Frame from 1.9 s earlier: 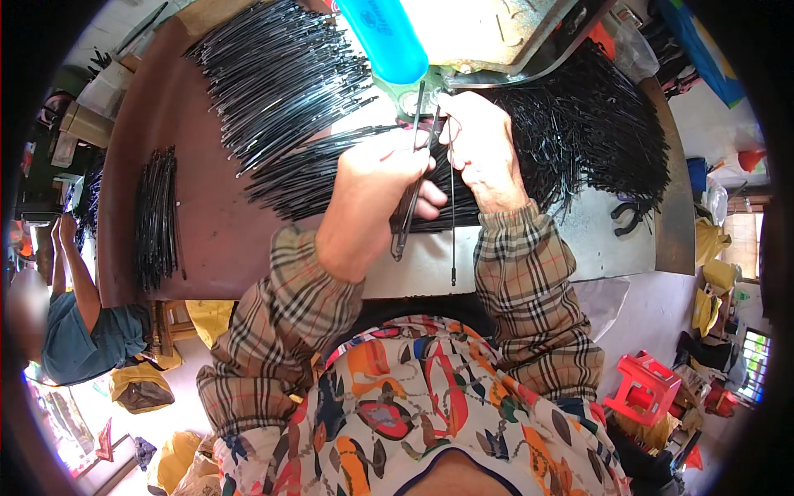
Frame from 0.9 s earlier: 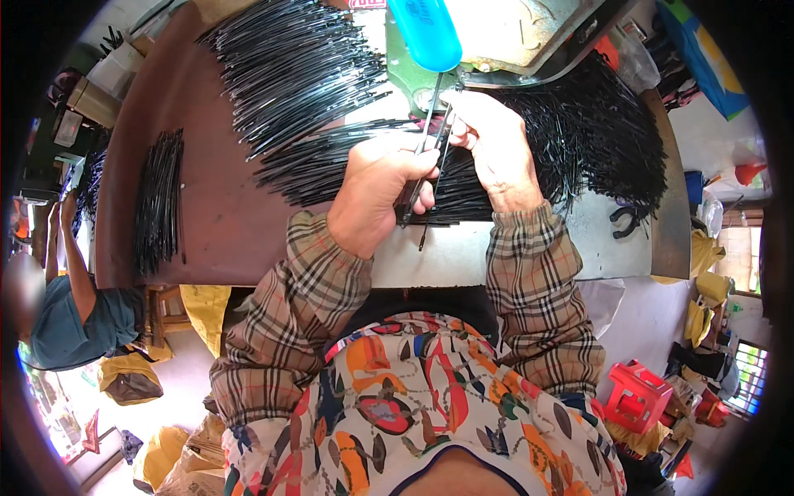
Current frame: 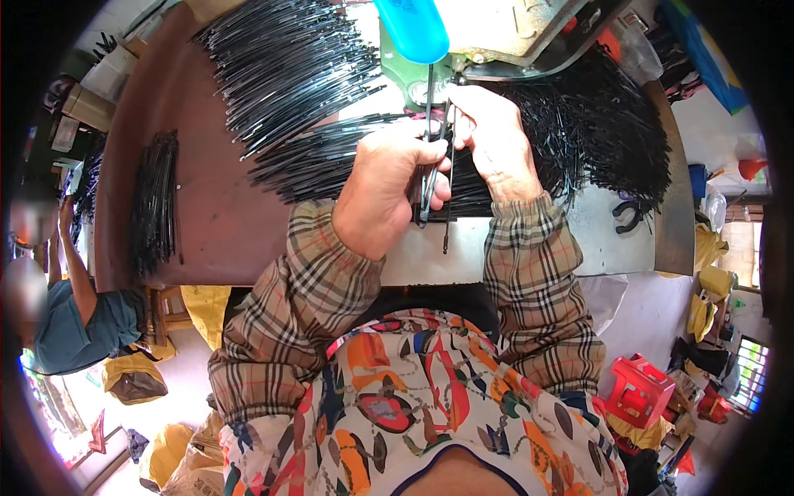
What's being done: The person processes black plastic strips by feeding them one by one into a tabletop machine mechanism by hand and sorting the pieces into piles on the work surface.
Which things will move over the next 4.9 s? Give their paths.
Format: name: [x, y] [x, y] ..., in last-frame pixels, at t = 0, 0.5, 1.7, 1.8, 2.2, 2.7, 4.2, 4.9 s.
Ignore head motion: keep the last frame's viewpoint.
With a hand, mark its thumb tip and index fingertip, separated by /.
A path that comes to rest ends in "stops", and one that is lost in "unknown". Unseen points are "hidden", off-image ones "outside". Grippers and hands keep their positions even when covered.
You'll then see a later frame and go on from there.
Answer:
black strip: hidden hidden hidden hidden [416, 227] [444, 235] [390, 185] [457, 125]
left hand: [437, 148]/[445, 148] [217, 169]/[214, 146] [380, 237]/[379, 220] [383, 237]/[385, 224] [388, 233]/[387, 217] [398, 249]/[387, 212] [391, 195]/[396, 180] [467, 130]/[469, 135]
right hand: [472, 114]/[442, 94] [497, 143]/[485, 135] [444, 231]/[455, 223] [442, 230]/[454, 220] [442, 233]/[454, 226] [460, 252]/[461, 225] [567, 164]/[571, 172] [491, 136]/[489, 133]

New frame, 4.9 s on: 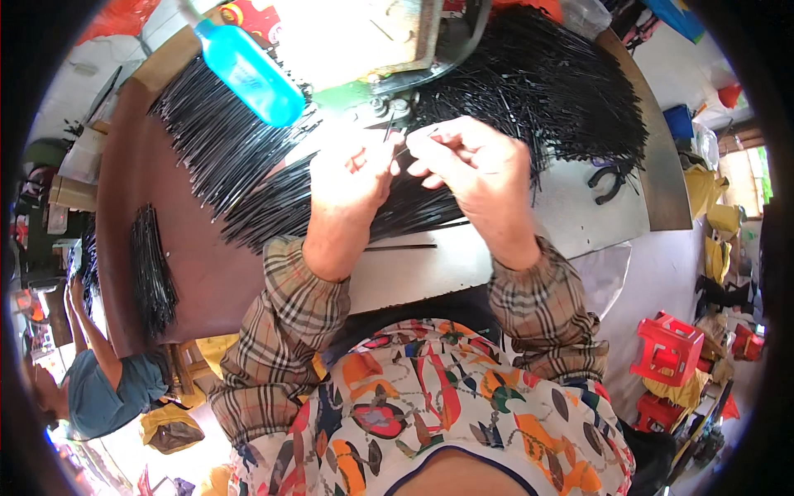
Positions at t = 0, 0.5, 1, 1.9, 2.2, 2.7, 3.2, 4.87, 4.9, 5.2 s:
black strip: [385, 141] [351, 131] [354, 134] [360, 120] [363, 114] [368, 119] [366, 148] [409, 173] stops
short black strip: [424, 136] [382, 129] [388, 128] [390, 120] [390, 121] [391, 118] hidden [414, 130] stops
long black strip: hidden hidden hidden hidden hidden hidden hidden [289, 122] [295, 124] [354, 147]
left hand: [395, 144]/[401, 147] [355, 138]/[353, 133] [359, 137]/[357, 136] [358, 110]/[359, 107] [353, 119]/[360, 107] [365, 122]/[367, 119] [358, 142]/[375, 141] [290, 129]/[296, 114] [294, 127]/[301, 107] [358, 153]/[362, 134]
right hand: [418, 144]/[418, 141] [387, 133]/[375, 122] [394, 137]/[384, 122] [401, 115]/[395, 111] [401, 112]/[391, 109] [396, 128]/[382, 121] [436, 156]/[427, 135] [390, 144]/[381, 146] [387, 139]/[377, 141] [391, 135]/[382, 126]

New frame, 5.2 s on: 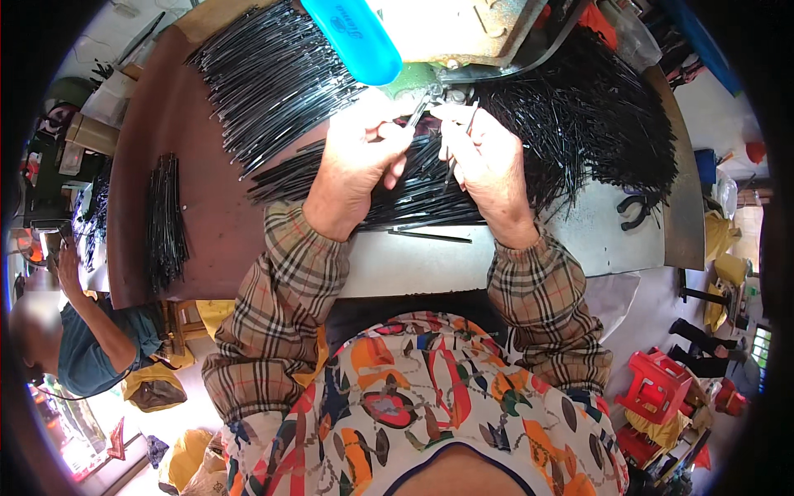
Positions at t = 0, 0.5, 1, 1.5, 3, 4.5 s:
black strip: [454, 161] [452, 157] [453, 145] [458, 141] [491, 94] [443, 144]
short black strip: [470, 123] [469, 113] [467, 104] [465, 101] hidden hidden
long black strip: [407, 129] [416, 131] [420, 115] [422, 110] [396, 114] [415, 132]
left hand: [411, 135]/[416, 118] [423, 139]/[426, 121] [425, 124]/[428, 108] [417, 115]/[413, 106] [412, 97]/[418, 91] [375, 125]/[382, 111]
right hand: [446, 124]/[437, 114] [445, 122]/[436, 114] [450, 108]/[439, 106] [450, 109]/[444, 118] [480, 87]/[477, 84] [482, 167]/[487, 162]

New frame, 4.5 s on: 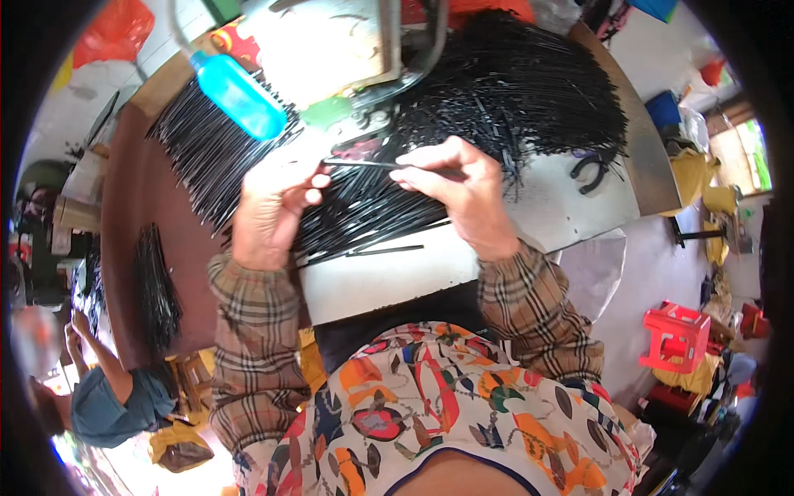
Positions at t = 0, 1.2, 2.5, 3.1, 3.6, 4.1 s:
black strip: [370, 164] [442, 171] [352, 238] hidden hidden hidden
long black strip: [341, 161] [429, 164] [342, 238] hidden hidden hidden
left hand: [305, 165]/[312, 149] [389, 453]/[368, 438] [318, 216]/[349, 197] [91, 395]/[73, 384] [145, 439]/[121, 422] [169, 367]/[144, 340]
right hand: [409, 175]/[414, 168] [474, 192]/[472, 184] [420, 257]/[416, 244] [429, 480]/[410, 435] [501, 475]/[484, 459] [627, 449]/outside

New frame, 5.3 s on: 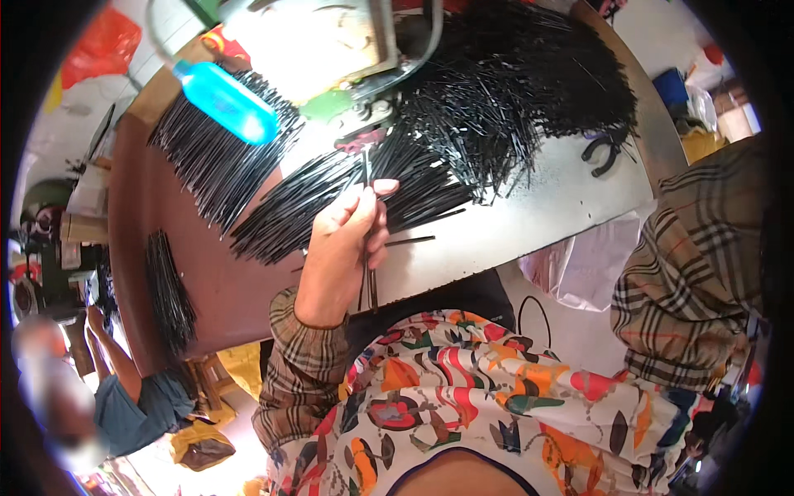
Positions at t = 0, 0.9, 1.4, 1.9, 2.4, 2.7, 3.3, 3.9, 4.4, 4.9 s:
black strip: [368, 217] [373, 204] [373, 208] [368, 203] [358, 197] [355, 197] [357, 190] [350, 174] [350, 185] [346, 181]
long black strip: [371, 242] [381, 222] [382, 228] [378, 224] [366, 217] [364, 220] [366, 213] [362, 201] [361, 203] [355, 207]
thin black rod: hidden hidden hidden hidden hidden [413, 212] [408, 209] [406, 196] [418, 196] [384, 205]
left hand: [374, 195]/[397, 190] [383, 190]/[394, 170] [389, 190]/[390, 166] [385, 181]/[386, 154] [367, 170]/[366, 151] [368, 168]/[367, 151] [371, 162]/[371, 151] [364, 142]/[365, 123] [361, 195]/[374, 194] [357, 194]/[369, 184]
right hand: [615, 112]/[576, 78] [597, 70]/[590, 63] [539, 75]/[538, 67] [529, 59]/[524, 50] [385, 136]/[381, 133] [376, 140]/[367, 145] [378, 134]/[372, 144] [375, 118]/[366, 129] [388, 133]/[366, 124] [378, 120]/[368, 135]

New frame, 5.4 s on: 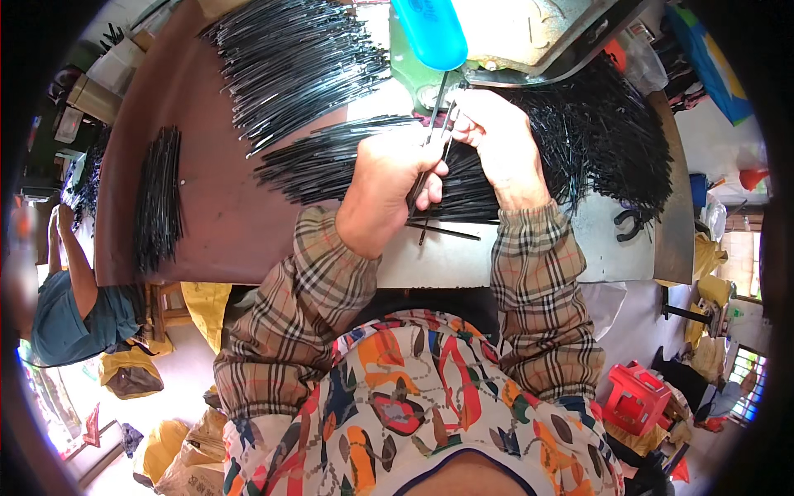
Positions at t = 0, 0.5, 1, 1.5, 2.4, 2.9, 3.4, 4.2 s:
black strip: [440, 231] [440, 231] [440, 231] [438, 228] [426, 187] [448, 173] [430, 134] [431, 121]
thin black rod: [438, 174] [453, 181] [423, 208] hidden hidden hidden hidden hidden
short black strip: hidden hidden hidden hidden hidden [558, 184] [481, 153] [464, 125]
left hand: [438, 153]/[444, 162] [439, 150]/[451, 150] [444, 148]/[452, 160] [163, 201]/[159, 174] [433, 196]/[443, 181] [452, 170]/[469, 147] [440, 143]/[449, 140] [424, 134]/[423, 124]
right hand: [475, 106]/[455, 102] [476, 106]/[451, 108] [473, 117]/[453, 115] [460, 236]/[467, 227] [555, 173]/[563, 176] [571, 200]/[575, 204] [507, 164]/[510, 157] [474, 131]/[463, 120]

